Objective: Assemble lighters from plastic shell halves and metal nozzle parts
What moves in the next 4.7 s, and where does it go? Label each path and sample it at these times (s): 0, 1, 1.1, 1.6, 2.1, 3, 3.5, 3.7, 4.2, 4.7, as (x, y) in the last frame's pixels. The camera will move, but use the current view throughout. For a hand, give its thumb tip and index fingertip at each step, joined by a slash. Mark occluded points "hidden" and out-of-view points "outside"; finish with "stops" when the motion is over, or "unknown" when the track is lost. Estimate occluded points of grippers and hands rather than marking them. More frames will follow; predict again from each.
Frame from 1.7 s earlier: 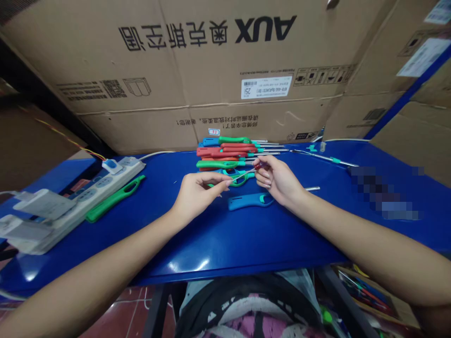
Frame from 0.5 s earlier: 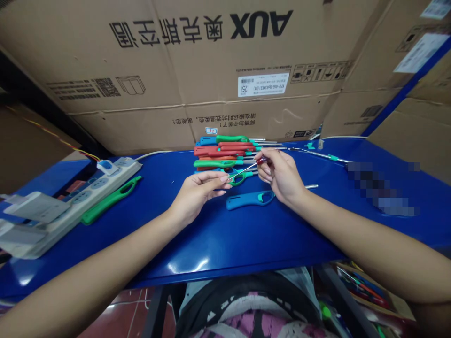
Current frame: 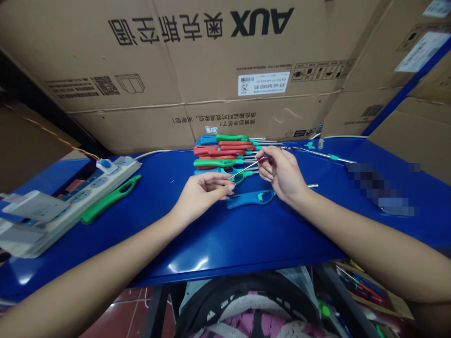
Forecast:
red-handled screwdriver: (259, 161) (255, 170) (253, 171) (251, 172) (243, 185) (243, 180) (238, 181) (244, 180) (240, 183) (240, 183)
blue lighter: (259, 197) (257, 198) (257, 198) (254, 198) (256, 196) (248, 204) stops
left hand: (237, 187)/(233, 177) (232, 198)/(233, 199) (231, 199)/(232, 200) (234, 204)/(233, 208) (242, 214)/(244, 216) (242, 214)/(245, 202) (244, 214)/(247, 202) (244, 214)/(248, 201) stops
right hand: (262, 148)/(261, 158) (248, 160)/(250, 172) (246, 163)/(249, 174) (239, 176)/(241, 173) (242, 193)/(221, 170) (237, 184)/(232, 159) (238, 181)/(223, 166) (235, 186)/(231, 172) (244, 177)/(225, 176) (239, 182)/(228, 175)

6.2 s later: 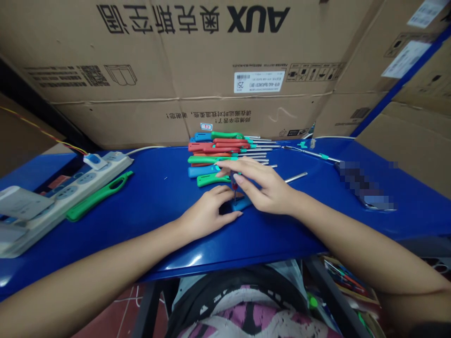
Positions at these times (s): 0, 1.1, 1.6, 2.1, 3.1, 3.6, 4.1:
red-handled screwdriver: (235, 182) (241, 181) hidden hidden hidden (314, 128) (308, 136)
blue lighter: (244, 203) (245, 202) (243, 203) (243, 203) (243, 203) (239, 157) (224, 111)
left hand: (241, 212)/(244, 200) (242, 213)/(242, 200) (241, 212)/(243, 202) (241, 213)/(244, 203) (240, 211)/(243, 200) (215, 166)/(228, 153) (191, 96)/(189, 102)
right hand: (237, 181)/(219, 175) (232, 191)/(231, 184) (233, 189)/(223, 179) (234, 185)/(222, 173) (233, 189)/(228, 182) (306, 122)/(301, 127) (303, 131)/(298, 136)

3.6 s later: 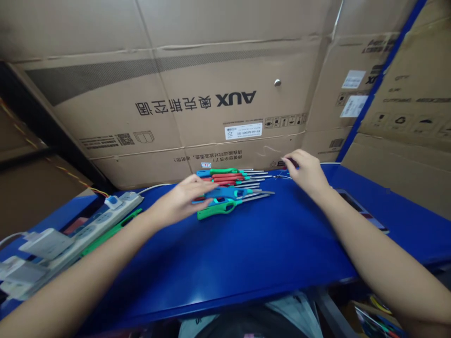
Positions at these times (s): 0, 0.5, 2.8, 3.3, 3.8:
red-handled screwdriver: (290, 163) (291, 168) (282, 182) (278, 188) (278, 188)
blue lighter: (229, 192) (218, 156) (207, 170) stops
green shell half: (113, 233) hidden (134, 245) (245, 228) (234, 223)
green shell half: (113, 230) hidden (131, 243) (244, 225) (238, 213)
left hand: (212, 201)/(222, 189) (194, 147)/(193, 150) (134, 238)/(137, 232) (245, 235)/(246, 223) (235, 230)/(234, 203)
right hand: (284, 158)/(282, 162) (287, 164)/(284, 168) (282, 187)/(282, 183) (261, 231)/(255, 222) (252, 205)/(258, 207)

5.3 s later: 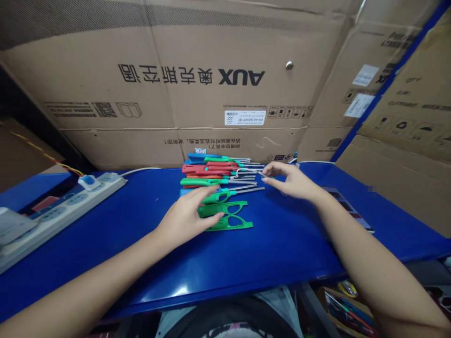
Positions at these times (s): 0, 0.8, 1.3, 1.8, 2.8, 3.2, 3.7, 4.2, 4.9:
green shell half: (225, 223) (227, 225) (225, 224) (224, 224) (226, 225) (224, 225) (223, 231) stops
metal nozzle with teal collar and wires: (270, 175) (257, 210) (254, 220) (253, 224) (254, 224) (253, 223) (253, 224) (241, 229) (249, 224)
left hand: (223, 214)/(222, 190) (226, 211)/(225, 209) (222, 221)/(227, 221) (222, 221)/(226, 223) (217, 225)/(222, 224) (216, 230)/(227, 217) (223, 238)/(233, 228) (223, 238)/(230, 230) (223, 237)/(227, 234)
right hand: (264, 179)/(265, 177) (257, 216)/(254, 212) (257, 224)/(255, 222) (259, 223)/(260, 227) (264, 220)/(263, 228) (261, 221)/(262, 226) (259, 222)/(260, 226) (241, 235)/(237, 235) (246, 242)/(247, 241)

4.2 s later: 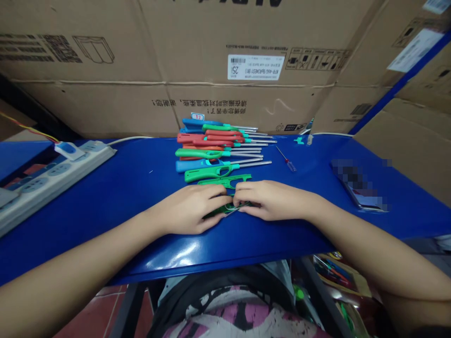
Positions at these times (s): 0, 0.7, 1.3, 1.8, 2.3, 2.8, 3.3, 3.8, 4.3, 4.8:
metal nozzle with teal collar and wires: (243, 206) (254, 201) (248, 192) (248, 193) (248, 194) (250, 190) stops
left hand: (223, 214)/(231, 206) (223, 214)/(228, 210) (224, 212)/(224, 208) (224, 213)/(225, 209) (225, 215)/(225, 211) (225, 215)/(226, 212) (227, 215)/(228, 213) (225, 214)/(228, 213) (223, 217)/(225, 215) (222, 216)/(223, 215)
right hand: (243, 211)/(239, 212) (248, 220)/(249, 218) (243, 203)/(239, 201) (243, 203)/(239, 200) (244, 204)/(239, 203) (242, 198)/(241, 204) (246, 197)/(240, 202) (242, 198)/(239, 202) (243, 205)/(239, 205) (242, 209)/(242, 208)

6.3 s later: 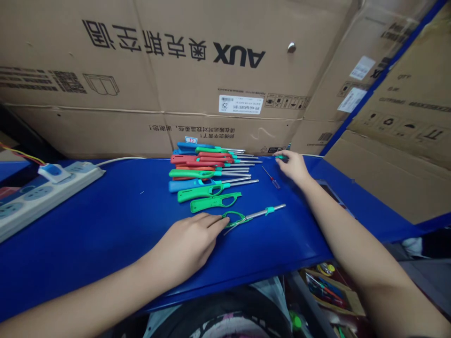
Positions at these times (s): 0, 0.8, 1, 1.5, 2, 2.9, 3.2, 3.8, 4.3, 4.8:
green shell half: (230, 222) (218, 222) (218, 222) (218, 222) (214, 225) (212, 226) (212, 226) (213, 225) (225, 225) (224, 218)
teal plastic trigger: (281, 157) (253, 199) (258, 197) (253, 204) (228, 217) (224, 220) (224, 220) (223, 221) (228, 224) (227, 218)
left hand: (215, 233)/(230, 222) (217, 228)/(224, 218) (216, 227)/(224, 216) (217, 227)/(224, 217) (217, 230)/(222, 221) (216, 231)/(220, 221) (216, 232)/(218, 221) (216, 231)/(219, 221) (214, 231)/(226, 220) (218, 225)/(227, 213)
right hand: (278, 159)/(273, 155) (255, 204)/(250, 194) (259, 210)/(257, 196) (256, 213)/(259, 203) (237, 217)/(236, 219) (233, 222)/(236, 226) (232, 220)/(237, 224) (236, 223)/(237, 229) (260, 165)/(259, 161) (281, 166)/(284, 153)

